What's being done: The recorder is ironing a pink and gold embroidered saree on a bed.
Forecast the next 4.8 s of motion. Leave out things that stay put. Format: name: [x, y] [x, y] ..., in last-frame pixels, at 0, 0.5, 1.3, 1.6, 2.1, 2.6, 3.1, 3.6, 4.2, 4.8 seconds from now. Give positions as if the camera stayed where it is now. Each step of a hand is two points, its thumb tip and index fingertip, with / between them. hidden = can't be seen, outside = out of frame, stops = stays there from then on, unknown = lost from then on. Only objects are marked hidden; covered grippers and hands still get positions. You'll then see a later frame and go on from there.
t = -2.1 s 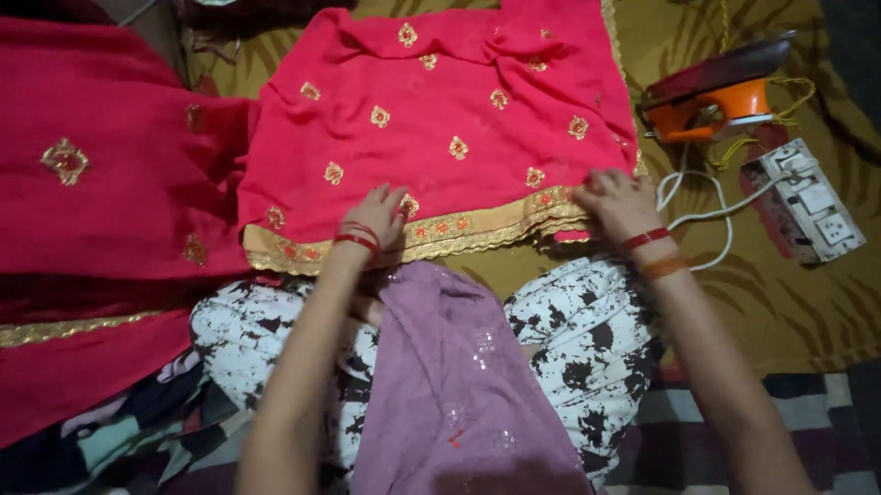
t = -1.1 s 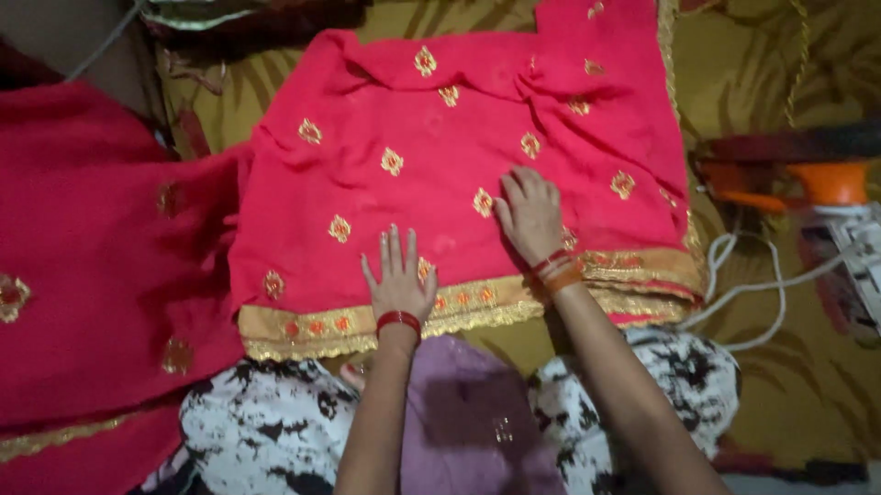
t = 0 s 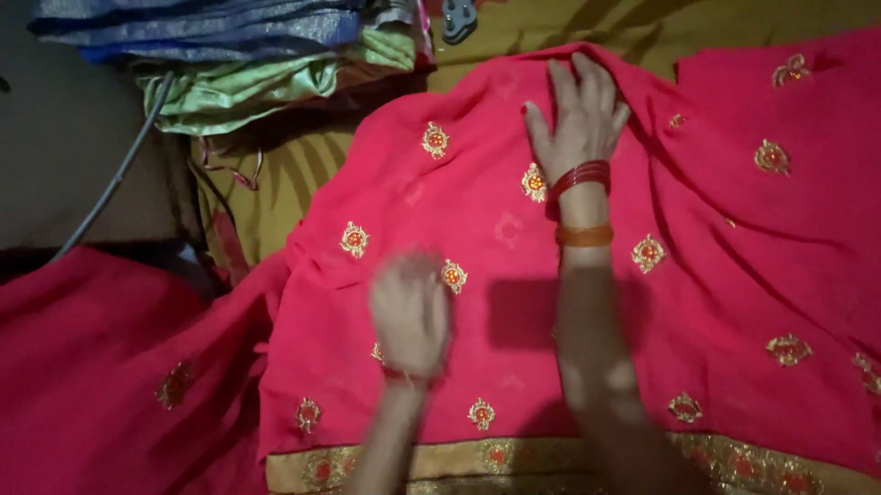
pink saree with gold embroidery: [479, 300] [489, 307] [484, 314] [488, 322] [488, 339] [492, 355] [493, 358] [493, 350] [488, 346] [488, 355]
left hand: [437, 283]/[430, 261] [406, 182]/[391, 173] [281, 172]/[271, 161] [193, 166]/[182, 142] [463, 174]/[442, 134] [431, 197]/[393, 155] [343, 199]/[319, 197] [373, 199]/[344, 200] [414, 198]/[370, 162] [364, 213]/[331, 184]
right hand: [530, 106]/[555, 66] [450, 173]/[448, 120] [443, 177]/[447, 117] [446, 181]/[452, 119] [492, 176]/[494, 121] [692, 166]/[722, 136] [684, 144]/[708, 103] [651, 159]/[702, 106] [487, 181]/[509, 121] [520, 165]/[558, 115]

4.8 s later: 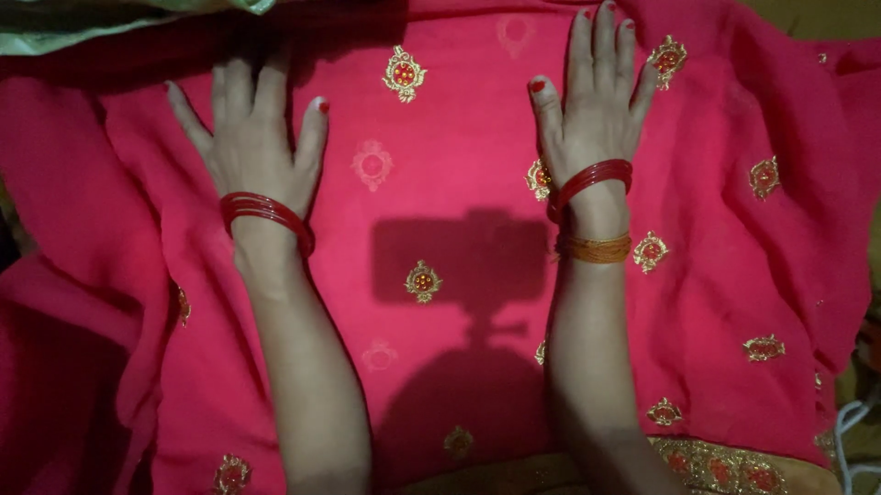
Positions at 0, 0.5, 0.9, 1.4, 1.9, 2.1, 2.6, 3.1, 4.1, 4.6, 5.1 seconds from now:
pink saree with gold embroidery: [453, 301] [452, 304] [452, 308] [450, 306] [462, 257] [471, 303] [466, 329] [471, 333] [479, 324] [498, 338] [501, 300]
left hand: [318, 103]/[275, 54] [321, 114]/[273, 57] [321, 118]/[278, 83] [316, 113]/[278, 79] unknown
right hand: [530, 74]/[589, 14] [589, 67]/[654, 19] [588, 76]/[655, 29] [587, 79]/[646, 41] [605, 92]/[640, 61] [522, 295]/[562, 233] [582, 428]/[630, 377] [578, 449]/[620, 403] [574, 455]/[600, 406] [610, 468]/[646, 416] [734, 392]/[787, 337]

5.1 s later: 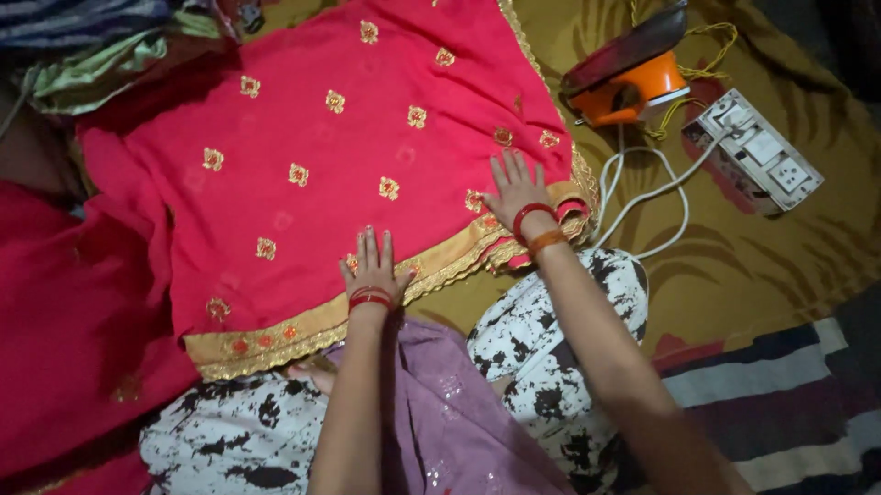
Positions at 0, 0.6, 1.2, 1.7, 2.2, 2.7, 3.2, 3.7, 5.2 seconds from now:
pink saree with gold embroidery: [324, 184] [328, 185] [328, 188] [322, 191] [311, 186] [318, 186] [310, 188] [311, 187] [300, 189]
orange and white electric iron: [628, 77] [628, 77] [634, 98] [678, 106] [349, 245] [316, 255] [282, 246] [291, 244] [300, 208]
left hand: [415, 271]/[385, 231] [415, 269]/[386, 230] [413, 275]/[386, 235] [409, 274]/[380, 234] [343, 294]/[309, 264] [316, 295]/[275, 244] [318, 291]/[271, 242] [322, 295]/[278, 245] [326, 259]/[299, 226]
right hand: [479, 193]/[492, 154] [592, 127]/[622, 122] [626, 119]/[642, 112] [694, 130]/[686, 105] [383, 230]/[376, 217] [355, 243]/[359, 221] [316, 224]/[338, 206] [320, 216]/[343, 201] [333, 178]/[359, 162]

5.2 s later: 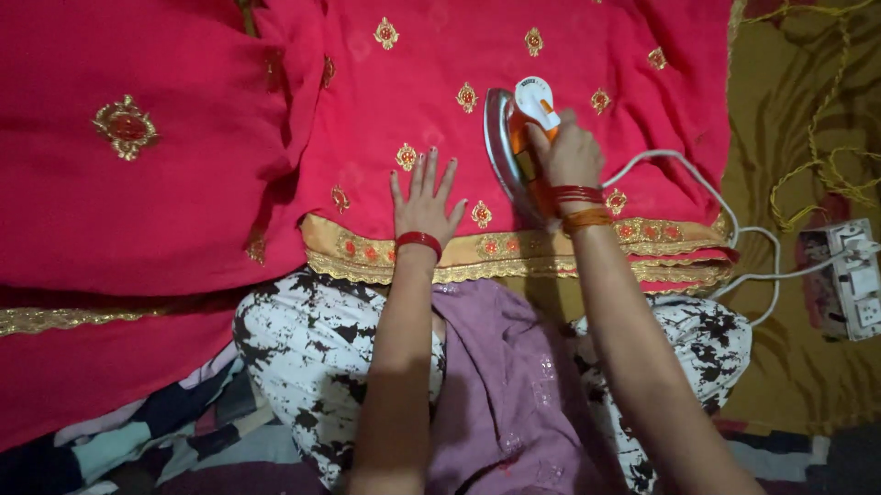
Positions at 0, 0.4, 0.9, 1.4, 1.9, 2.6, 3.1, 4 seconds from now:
orange and white electric iron: [531, 150] [553, 149] [537, 123] [541, 139] [533, 110] [527, 104] [531, 139] [498, 154]
left hand: [464, 200]/[452, 156] [478, 182]/[455, 147] [495, 178]/[483, 137] [497, 175]/[484, 135] [498, 178]/[485, 138] [498, 174]/[485, 135] [488, 172]/[476, 131] [433, 172]/[405, 136]
right hand: [530, 127]/[559, 124] [549, 124]/[578, 123] [532, 99]/[563, 100] [533, 119]/[564, 119] [526, 89]/[557, 88] [518, 80]/[549, 79] [522, 121]/[554, 119] [485, 150]/[508, 130]

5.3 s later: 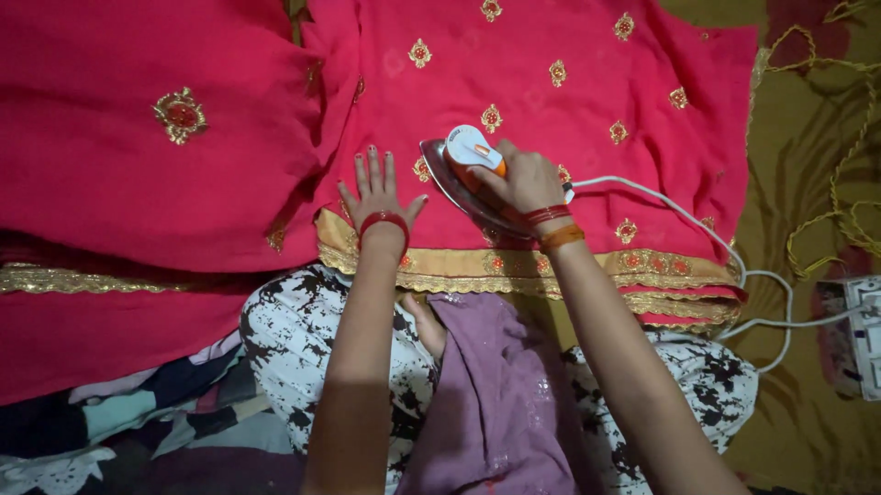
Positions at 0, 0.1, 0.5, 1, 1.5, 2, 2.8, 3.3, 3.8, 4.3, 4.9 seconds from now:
orange and white electric iron: [486, 182] [484, 176] [477, 153] [474, 156] [481, 167] [473, 141] [477, 145] [477, 148] [515, 195] [555, 204] [565, 226]
left hand: [426, 199]/[388, 151] [426, 200]/[388, 152] [427, 199]/[388, 151] [426, 199]/[388, 153] [428, 198]/[390, 150] [425, 197]/[388, 149] [428, 195]/[390, 148] [429, 196]/[390, 150] [428, 194]/[390, 148] [427, 196]/[387, 150] [499, 204]/[486, 165]
right hand: [472, 170]/[498, 158] [469, 163]/[497, 153] [466, 127]/[494, 117] [465, 135]/[495, 127] [470, 147]/[496, 137] [463, 120]/[495, 117] [466, 122]/[497, 119] [466, 127]/[496, 119] [506, 174]/[532, 164] [547, 183]/[581, 185] [560, 204]/[585, 203]

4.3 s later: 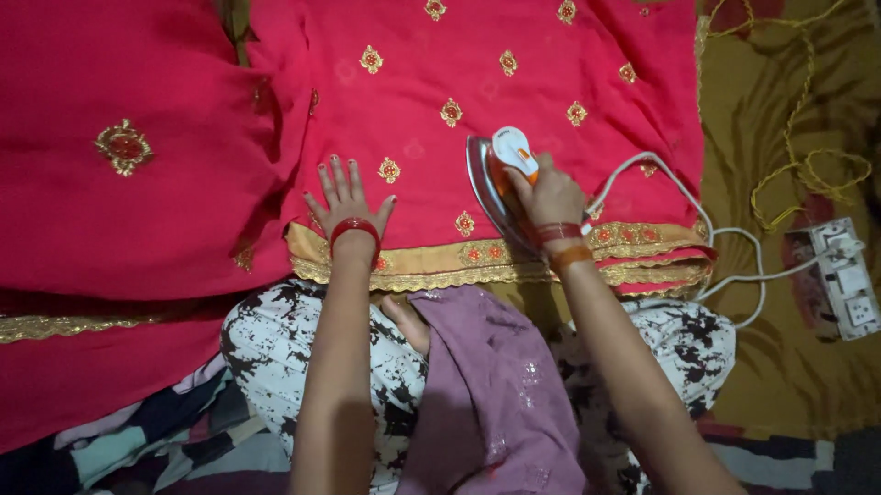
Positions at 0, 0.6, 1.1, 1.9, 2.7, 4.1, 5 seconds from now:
pink saree with gold embroidery: [465, 131] [457, 122] [458, 117] [464, 134] [451, 120] [463, 145] [465, 142]
orange and white electric iron: [515, 191] [527, 211] [541, 201] [541, 194] [537, 179] [501, 113] [501, 109]
left hand: [393, 199]/[349, 159] [464, 199]/[447, 163] [463, 198]/[447, 162] [463, 213]/[446, 174] [453, 206]/[435, 163] [464, 191]/[450, 124] [464, 186]/[453, 125]
right hand: [504, 172]/[537, 171] [520, 191]/[544, 188] [553, 189]/[554, 190] [549, 168]/[561, 172] [538, 157]/[557, 151] [507, 97]/[524, 79] [511, 98]/[527, 79]

